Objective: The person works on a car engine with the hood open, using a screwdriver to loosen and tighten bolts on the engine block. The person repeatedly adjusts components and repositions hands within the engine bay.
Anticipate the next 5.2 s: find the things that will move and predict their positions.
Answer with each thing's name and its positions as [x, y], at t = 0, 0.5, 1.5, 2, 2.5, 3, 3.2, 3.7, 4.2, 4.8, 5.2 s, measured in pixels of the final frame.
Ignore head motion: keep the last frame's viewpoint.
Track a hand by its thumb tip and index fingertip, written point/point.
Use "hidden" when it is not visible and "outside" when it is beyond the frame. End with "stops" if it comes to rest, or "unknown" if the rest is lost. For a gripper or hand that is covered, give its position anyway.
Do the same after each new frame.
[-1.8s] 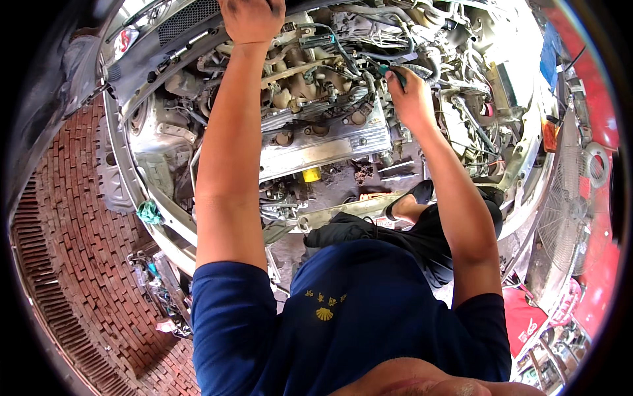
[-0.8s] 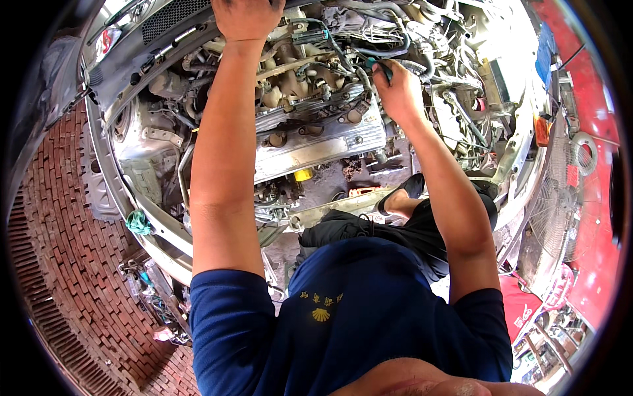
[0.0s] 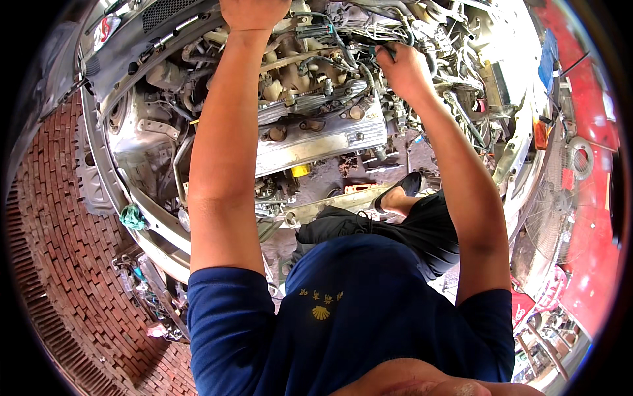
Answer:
teal-handled screwdriver: [377, 48] [372, 50] [364, 48] [361, 46] [363, 49] [366, 50] [367, 49] [368, 57] [365, 54] [362, 52] [392, 57]
right hand: [375, 47]/[387, 57] [376, 58]/[380, 55] [367, 60]/[371, 52] [368, 51]/[378, 46] [371, 57]/[374, 52] [373, 55]/[382, 48] [367, 54]/[379, 48] [369, 63]/[376, 49] [370, 62]/[374, 58] [371, 70]/[362, 58] [388, 67]/[395, 54]

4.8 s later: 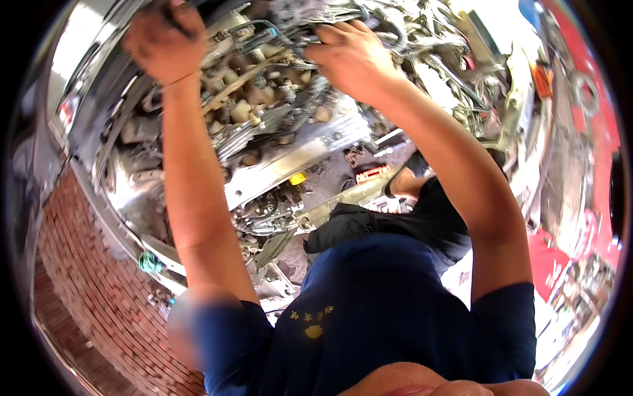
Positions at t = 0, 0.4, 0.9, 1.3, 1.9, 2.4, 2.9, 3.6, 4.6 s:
teal-handled screwdriver: [310, 48] [336, 44] [437, 134] [398, 76] [300, 39] [301, 39] [304, 36] [309, 36] [414, 92]
left hand: outside/[161, 8] [177, 0]/[165, 7] [211, 80]/[213, 69] [301, 49]/[305, 42] outside outside outside outside [285, 47]/[281, 40]
right hand: [326, 64]/[312, 54] [335, 57]/[341, 39] [424, 143]/[428, 149] [381, 81]/[392, 90] [297, 48]/[307, 47] [299, 48]/[310, 44] [300, 45]/[310, 41] [304, 43]/[311, 38] [411, 102]/[419, 90]

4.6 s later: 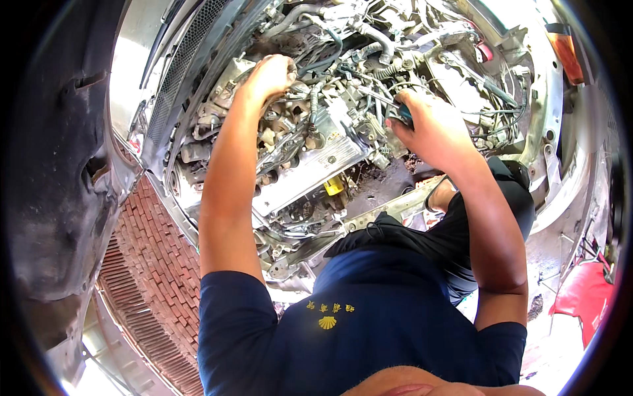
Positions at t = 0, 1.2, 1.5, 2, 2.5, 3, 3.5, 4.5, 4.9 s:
teal-handled screwdriver: [397, 107] [393, 92] [388, 86] [367, 99] [361, 97] [360, 103] [362, 103] [353, 96] [356, 70]
small metal bolt: hidden [289, 78] [267, 82] [301, 94] [298, 83] [296, 81] [297, 80] [281, 74] [277, 68]
left hand: [292, 76]/[290, 69] [291, 82]/[288, 73] [261, 89]/[263, 80] [289, 100]/[289, 87] [290, 93]/[287, 79] [288, 89]/[288, 74] [288, 85]/[288, 71] [275, 74]/[273, 65] [269, 73]/[266, 64]
right hand: [392, 119]/[405, 103] [388, 105]/[401, 88] [384, 100]/[396, 81] [367, 113]/[373, 93] [366, 106]/[364, 90] [365, 96]/[361, 106] [366, 92]/[358, 104] [364, 84]/[360, 92] [377, 61]/[362, 68]

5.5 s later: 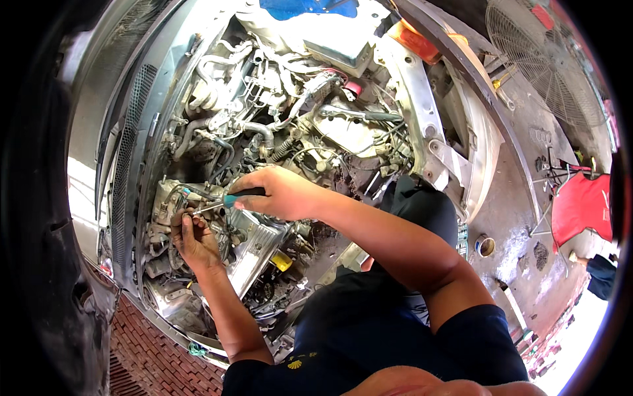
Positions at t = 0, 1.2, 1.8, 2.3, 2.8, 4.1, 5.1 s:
teal-handled screwdriver: [226, 202] [227, 215] [229, 215] [228, 218] [225, 208] [228, 200] [238, 210]
small metal bolt: [188, 213] [192, 226] [193, 223] [191, 225] [188, 216] hidden [192, 230]
left hand: [184, 219]/[180, 212] [188, 231]/[183, 226] [189, 227]/[185, 221] [186, 228]/[183, 222] [182, 221]/[178, 214] [179, 220]/[181, 216] [191, 237]/[183, 229]
right hand: [237, 205]/[235, 193] [236, 217]/[237, 216] [240, 220]/[237, 218] [233, 216]/[242, 228] [234, 195]/[237, 215] [234, 194]/[241, 191] [247, 203]/[246, 199]

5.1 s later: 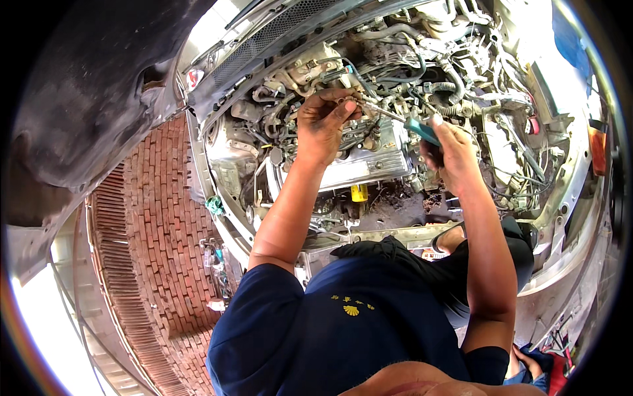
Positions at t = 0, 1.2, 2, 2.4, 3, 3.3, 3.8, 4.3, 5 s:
teal-handled screwdriver: [408, 123] [401, 149] [400, 138] [399, 149] [423, 145] [412, 148] [445, 130] [463, 125] [436, 127]
small metal bolt: [354, 100] hidden hidden hidden [395, 153] [391, 153] hidden hidden hidden
left hand: [347, 105]/[344, 92] [381, 156]/[390, 143] [388, 147]/[389, 144] [382, 163]/[381, 159] [392, 153]/[389, 150] [387, 146]/[381, 147] [366, 94]/[372, 85] [359, 97]/[362, 89] [400, 121]/[414, 105]
right hand: [424, 126]/[419, 121] [389, 157]/[398, 153] [394, 153]/[405, 144] [389, 165]/[407, 163] [409, 150]/[405, 156] [394, 161]/[396, 164] [419, 132]/[421, 139] [439, 120]/[441, 125] [428, 134]/[430, 126]

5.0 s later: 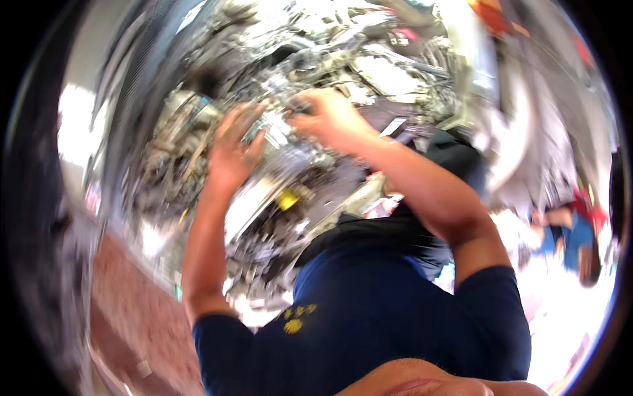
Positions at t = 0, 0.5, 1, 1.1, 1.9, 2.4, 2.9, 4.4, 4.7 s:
teal-handled screwdriver: [300, 107] [261, 124] [257, 140] [262, 135] [290, 139] [288, 97] [240, 93] [241, 92] [234, 94]
left hand: [266, 126]/[268, 104] [254, 140]/[255, 136] [247, 147]/[246, 145] [249, 146]/[249, 149] [249, 152]/[244, 139] [218, 103]/[220, 97] [224, 104]/[233, 88] [223, 81]/[233, 88] [239, 69]/[243, 82]
right hand: [295, 119]/[295, 110] [272, 146]/[272, 135] [275, 157]/[278, 144] [274, 161]/[277, 145] [289, 157]/[293, 149] [280, 117]/[285, 106] [245, 102]/[252, 90] [233, 107]/[243, 97] [240, 96]/[251, 89]

